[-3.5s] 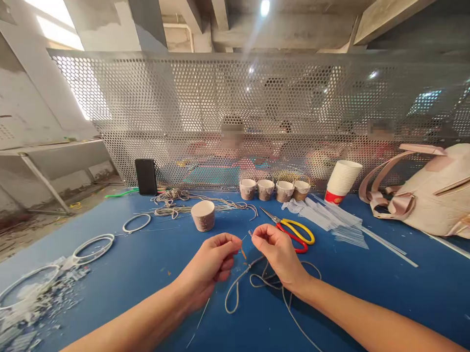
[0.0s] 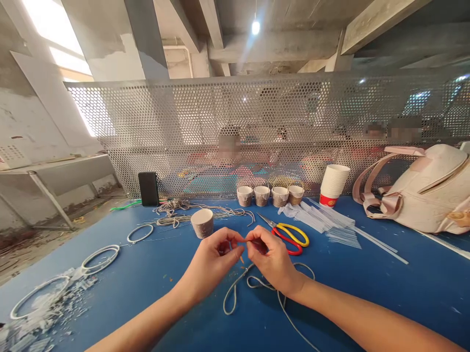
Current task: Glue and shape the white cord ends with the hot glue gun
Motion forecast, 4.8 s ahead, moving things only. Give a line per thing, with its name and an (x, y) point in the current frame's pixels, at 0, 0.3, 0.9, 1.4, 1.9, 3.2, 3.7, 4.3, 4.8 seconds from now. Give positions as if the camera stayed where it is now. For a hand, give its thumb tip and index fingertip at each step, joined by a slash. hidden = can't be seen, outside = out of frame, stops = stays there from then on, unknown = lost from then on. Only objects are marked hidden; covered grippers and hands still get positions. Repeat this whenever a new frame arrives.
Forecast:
short thin white cord piece: (244, 242) (241, 237) (241, 237) (243, 238) (241, 236) (204, 248) (197, 252) (186, 263) (204, 282)
left hand: (245, 248)/(243, 248) (242, 241)/(240, 244) (243, 239)/(240, 236) (244, 237)/(241, 244) (240, 235)/(233, 245) (202, 248)/(200, 254) (197, 255)/(194, 259) (184, 265)/(180, 275) (201, 281)/(196, 295)
right hand: (247, 244)/(247, 249) (249, 240)/(240, 241) (245, 238)/(245, 245) (244, 236)/(243, 245) (245, 233)/(242, 242) unknown

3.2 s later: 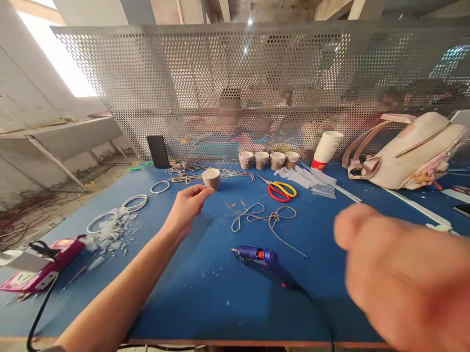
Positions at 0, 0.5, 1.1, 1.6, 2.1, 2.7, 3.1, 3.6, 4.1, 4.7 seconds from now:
blue hot glue gun: (264, 259) (264, 259) (264, 259) (264, 256) (265, 242) stops
short thin white cord piece: (215, 191) (211, 192) (205, 197) (218, 208) (224, 212) stops
left hand: (214, 190)/(212, 195) (212, 194)/(209, 197) (204, 197)/(202, 204) (216, 207)/(214, 215) (221, 210)/(219, 220) stops

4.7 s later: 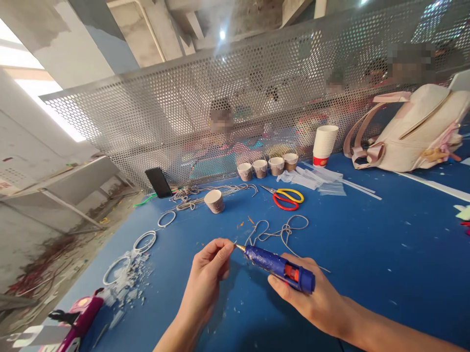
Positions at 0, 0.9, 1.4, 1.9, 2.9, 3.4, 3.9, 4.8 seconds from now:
blue hot glue gun: (281, 269) (280, 269) (270, 300) (268, 305) (272, 307) stops
short thin white cord piece: (235, 242) (232, 241) (220, 235) (224, 237) (229, 246) (227, 245) (230, 247) (225, 243)
left hand: (232, 242)/(234, 253) (229, 240)/(229, 252) (218, 235)/(217, 246) (221, 238)/(221, 248) (226, 243)/(225, 257) (224, 246)/(223, 259) (226, 247)/(225, 262) (220, 243)/(221, 254)
right hand: (272, 276)/(283, 291) (270, 275)/(284, 291) (275, 311)/(274, 298) (289, 322)/(269, 285) (232, 244)/(233, 249) (234, 245)/(234, 254) (231, 243)/(232, 251) (226, 246)/(229, 250)

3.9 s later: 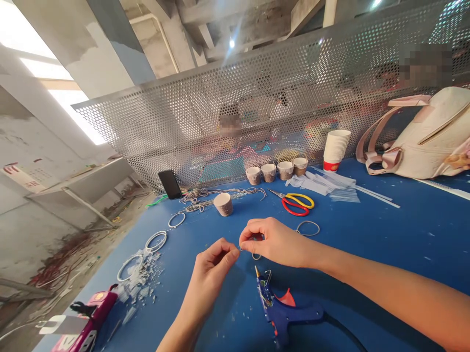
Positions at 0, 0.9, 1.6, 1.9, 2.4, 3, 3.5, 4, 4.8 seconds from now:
short thin white cord piece: (240, 249) (236, 245) (234, 241) (234, 242) (235, 240) (238, 241) (233, 238) (235, 241) (227, 237)
left hand: (237, 249)/(235, 264) (231, 244)/(231, 256) (234, 245)/(227, 256) (236, 245)/(229, 246) (235, 243)/(233, 246) (236, 247)/(240, 247) (230, 243)/(234, 244) (233, 243)/(235, 255) (230, 238)/(230, 249)
right hand: (242, 245)/(243, 254) (237, 248)/(239, 252) (238, 245)/(240, 247) (239, 244)/(240, 247) (238, 240)/(239, 244) (236, 237)/(237, 240) (237, 240)/(236, 248) (235, 247)/(238, 245) (231, 239)/(231, 248)

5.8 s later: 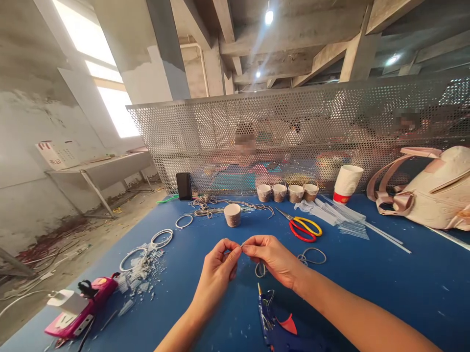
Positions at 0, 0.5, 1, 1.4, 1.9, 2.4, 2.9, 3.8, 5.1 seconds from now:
left hand: (241, 246)/(238, 256) (240, 245)/(239, 256) (241, 249)/(240, 251) (238, 248)/(240, 257) (235, 248)/(236, 251) (240, 246)/(238, 254) (240, 244)/(240, 254) (249, 253)/(242, 262) (245, 258)/(239, 263)
right hand: (241, 249)/(242, 252) (242, 247)/(246, 252) (239, 250)/(244, 257) (239, 250)/(243, 257) (240, 251)/(244, 255) (241, 249)/(243, 254) (239, 251)/(242, 255) (245, 253)/(243, 259) (256, 248)/(251, 251)

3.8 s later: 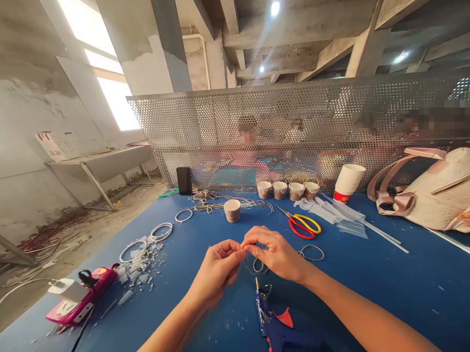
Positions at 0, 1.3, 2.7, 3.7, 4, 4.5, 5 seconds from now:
right hand: (243, 248)/(242, 254) (255, 244)/(250, 246) (245, 247)/(242, 249) (244, 246)/(247, 247) (250, 235)/(251, 237) (245, 244)/(246, 250) (249, 249)/(250, 251)

